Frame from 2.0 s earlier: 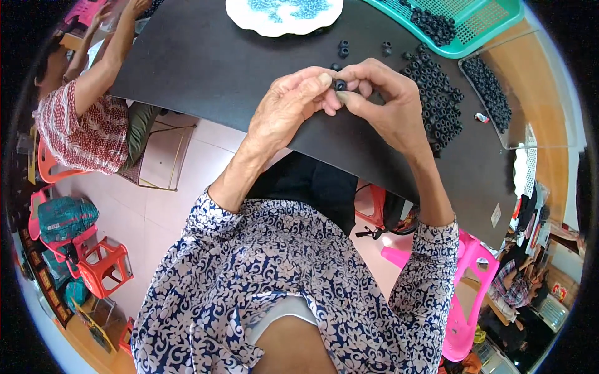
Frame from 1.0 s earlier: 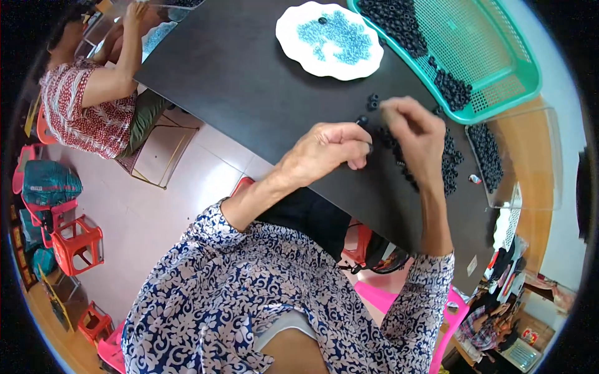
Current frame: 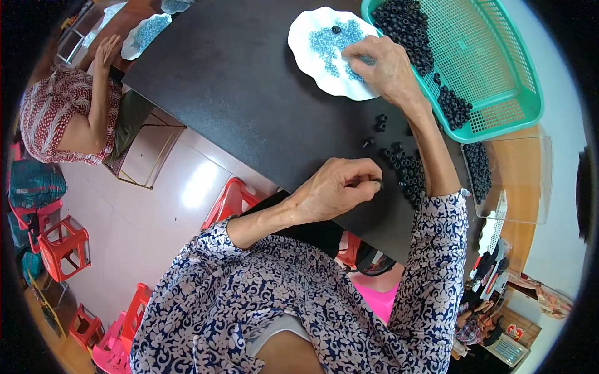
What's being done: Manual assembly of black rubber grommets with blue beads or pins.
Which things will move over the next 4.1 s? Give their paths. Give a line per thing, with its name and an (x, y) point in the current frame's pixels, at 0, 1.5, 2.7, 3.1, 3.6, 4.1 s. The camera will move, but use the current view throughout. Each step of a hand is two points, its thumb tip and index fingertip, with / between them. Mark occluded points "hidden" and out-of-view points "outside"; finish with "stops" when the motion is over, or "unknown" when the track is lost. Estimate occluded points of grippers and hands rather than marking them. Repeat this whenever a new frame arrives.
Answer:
black rubber cap: (378, 184) (367, 156) (368, 157) (366, 165) (364, 164) hidden
small black rubber grommet: hidden hidden hidden hidden (396, 153) (377, 175)
left hand: (375, 187)/(373, 183) (363, 157)/(368, 156) (365, 158)/(370, 153) (363, 166)/(368, 161) (361, 165)/(368, 161) unknown
right hand: (357, 61)/(352, 51) (377, 167)/(377, 156) (441, 156)/(439, 147) (414, 154)/(413, 144) (397, 161)/(395, 151) (378, 182)/(380, 168)

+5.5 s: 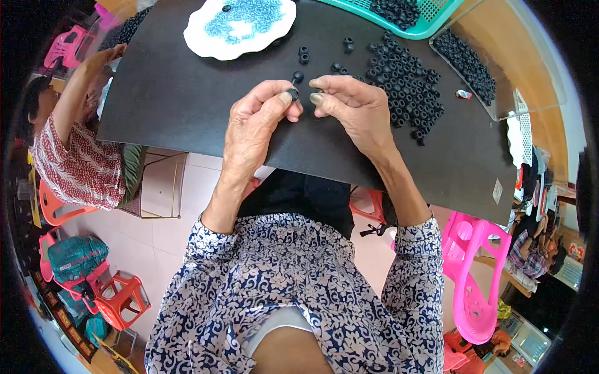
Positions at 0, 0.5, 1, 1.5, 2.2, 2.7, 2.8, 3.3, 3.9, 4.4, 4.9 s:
black rubber cap: (292, 93) (294, 93) (297, 89) (308, 88) (307, 91) (310, 100) (312, 102) (311, 100) (317, 88) hidden hidden
small black rubber grommet: (316, 92) (316, 93) (325, 82) (319, 93) (316, 95) (317, 107) (318, 109) (317, 107) (321, 96) hidden hidden
small red and white tube: (463, 94) (463, 94) (463, 94) (463, 94) (463, 94) (463, 94) (463, 94) (463, 94) (463, 94) (463, 94) (477, 118)
left hand: (286, 96)/(297, 89) (288, 94)/(299, 88) (293, 91)/(302, 88) (302, 91)/(311, 84) (301, 93)/(312, 88) (307, 100)/(316, 101) (309, 103)/(318, 103) (313, 105)/(322, 99) (308, 85)/(323, 88) (303, 90)/(319, 101) (310, 91)/(323, 99)
right hand: (320, 98)/(312, 83) (321, 98)/(315, 86) (329, 92)/(327, 79) (325, 100)/(322, 87) (321, 103)/(319, 90) (319, 109)/(320, 102) (321, 112)/(323, 104) (323, 112)/(332, 103) (330, 91)/(320, 79) (391, 78)/(388, 68) (420, 50)/(417, 46)

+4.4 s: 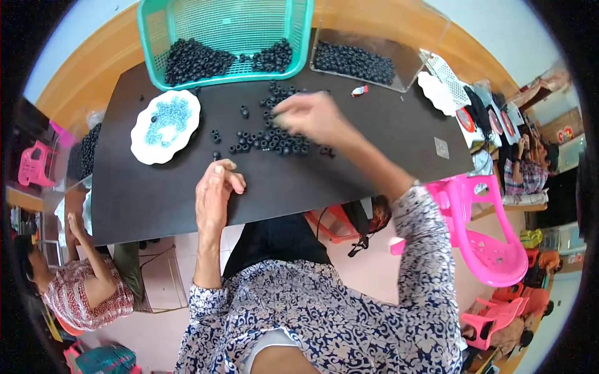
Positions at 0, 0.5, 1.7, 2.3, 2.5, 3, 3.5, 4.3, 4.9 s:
small red and white tube: (359, 91) (379, 101) hidden (407, 108) stops
left hand: (216, 165)/(235, 166) (223, 162)/(238, 162) (236, 166)/(243, 163) (241, 174)/(246, 170) (233, 176)/(237, 171) (232, 174)/(239, 170) (240, 175)/(244, 171) (239, 181)/(243, 175) (241, 183)/(245, 178)
right hand: (281, 119)/(278, 112) (302, 79)/(300, 77) (395, 117)/(394, 108) (340, 70)/(341, 67) (327, 85)/(328, 82) (413, 95)/(414, 95) (383, 96)/(387, 93) (310, 78)/(307, 78) (247, 104)/(235, 100)

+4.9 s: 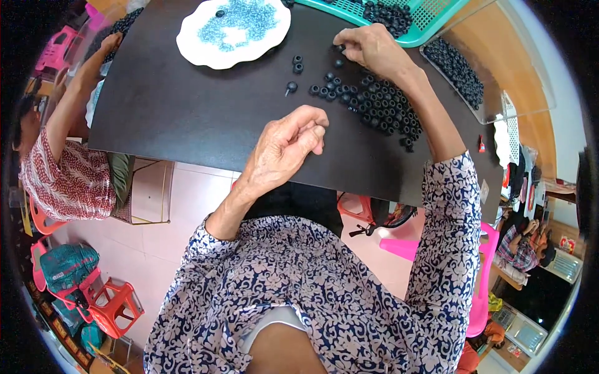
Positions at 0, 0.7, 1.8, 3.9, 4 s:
black rubber cap: (341, 47) (314, 84) (313, 91) (312, 102) (313, 102)
left hand: (319, 130)/(323, 127) (314, 94)/(313, 77) (311, 102)/(314, 90) (311, 106)/(315, 103) (311, 106)/(315, 103)
right hand: (348, 48)/(337, 37) (321, 92)/(319, 73) (328, 94)/(323, 86) (387, 62)/(383, 54) (386, 62)/(382, 54)

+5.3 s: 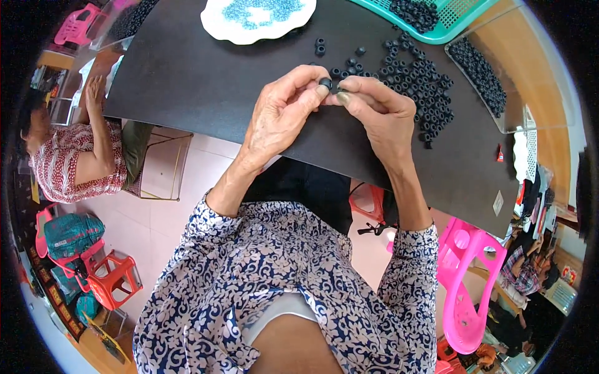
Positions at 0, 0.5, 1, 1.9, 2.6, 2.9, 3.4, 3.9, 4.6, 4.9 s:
black rubber cap: (325, 83) (329, 91) (325, 96) (322, 114) (329, 118) (337, 110) (341, 102) (337, 109) (337, 110) (333, 113)
small black rubber grommet: (336, 91) (337, 95) (333, 101) (328, 119) (335, 123) (343, 114) (346, 107) (342, 115) (340, 111) (339, 110)
left hand: (324, 90)/(330, 81) (328, 96)/(332, 87) (323, 102)/(330, 93) (317, 120)/(323, 114) (325, 123)/(334, 117) (330, 112)/(341, 108) (334, 106)/(344, 100) (333, 110)/(344, 110) (335, 106)/(344, 115) (330, 109)/(341, 119)
right hand: (346, 98)/(344, 84) (344, 102)/(345, 91) (340, 106)/(338, 94) (333, 126)/(335, 113) (335, 129)/(340, 116) (343, 124)/(350, 111) (346, 117)/(354, 105) (341, 123)/(342, 99) (335, 123)/(337, 104) (332, 124)/(336, 111)

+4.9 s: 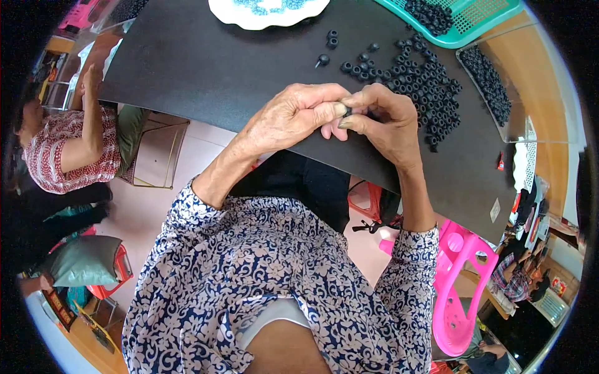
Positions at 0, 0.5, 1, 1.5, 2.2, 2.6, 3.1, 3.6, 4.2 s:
black rubber cap: (346, 109) (349, 97) hidden hidden hidden hidden hidden hidden hidden
black rubber cap: (373, 47) (373, 47) (373, 47) (373, 47) (373, 47) (373, 47) (373, 47) (388, 50) (363, 69)
tiny blue bead: hidden hidden (380, 107) (380, 107) (376, 108) (361, 129) (357, 128) (358, 130) (384, 82)
left hand: (345, 105)/(353, 116) (344, 93)/(356, 96) (335, 103)/(341, 109) (335, 105)/(343, 108) (342, 109)/(348, 110) (357, 44)/(361, 37) (379, 45)/(384, 35) (383, 49)/(394, 41) (349, 58)/(369, 71)
right hand: (344, 121)/(349, 107) (347, 116)/(349, 85) (414, 104)/(415, 92) (439, 96)/(438, 89) (385, 113)/(386, 108) (369, 133)/(376, 133) (366, 135)/(375, 135) (367, 137)/(376, 138) (383, 91)/(393, 84)

